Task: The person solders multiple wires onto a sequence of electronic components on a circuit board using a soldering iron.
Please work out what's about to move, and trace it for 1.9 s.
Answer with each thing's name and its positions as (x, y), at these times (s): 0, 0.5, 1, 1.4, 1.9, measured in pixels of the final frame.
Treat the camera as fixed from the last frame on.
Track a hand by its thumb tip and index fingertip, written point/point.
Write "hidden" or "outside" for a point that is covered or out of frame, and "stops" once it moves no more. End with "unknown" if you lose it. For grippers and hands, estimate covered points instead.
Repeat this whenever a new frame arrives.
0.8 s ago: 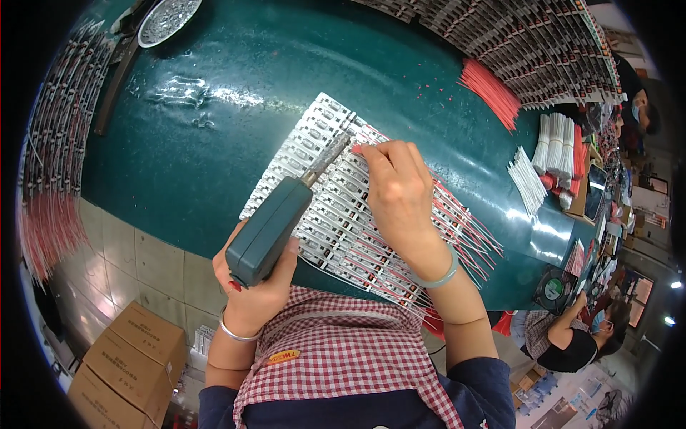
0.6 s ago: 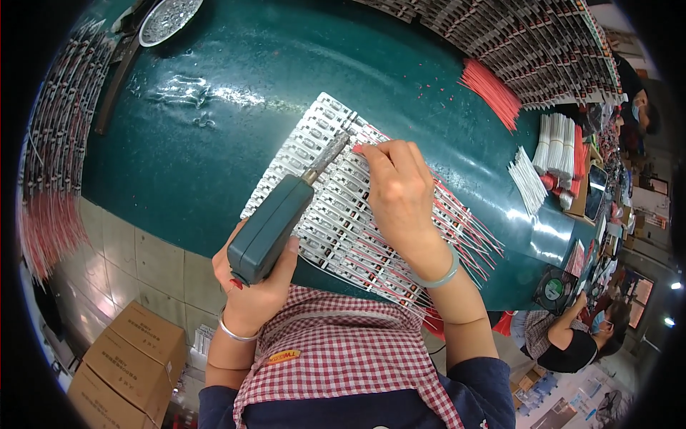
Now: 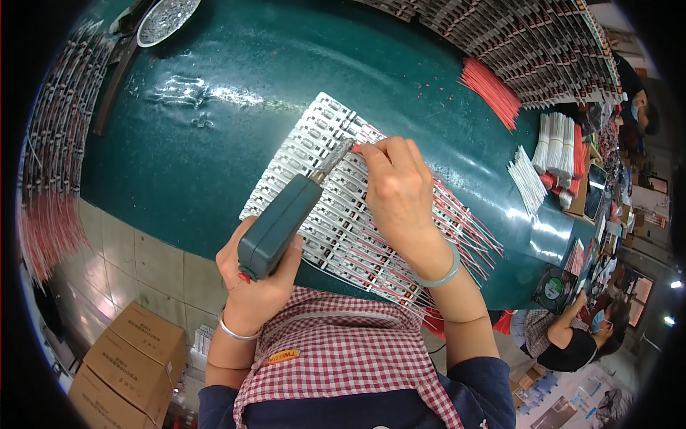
dark green soldering gun: (285, 219) (244, 214) (265, 229) (275, 229) (272, 233)
left hand: (296, 238)/(287, 230) (279, 245)/(262, 215) (281, 249)/(268, 229) (289, 250)/(280, 238) (287, 251)/(279, 238)
right hand: (374, 167)/(370, 154) (370, 163)/(370, 156) (368, 176)/(362, 158) stops

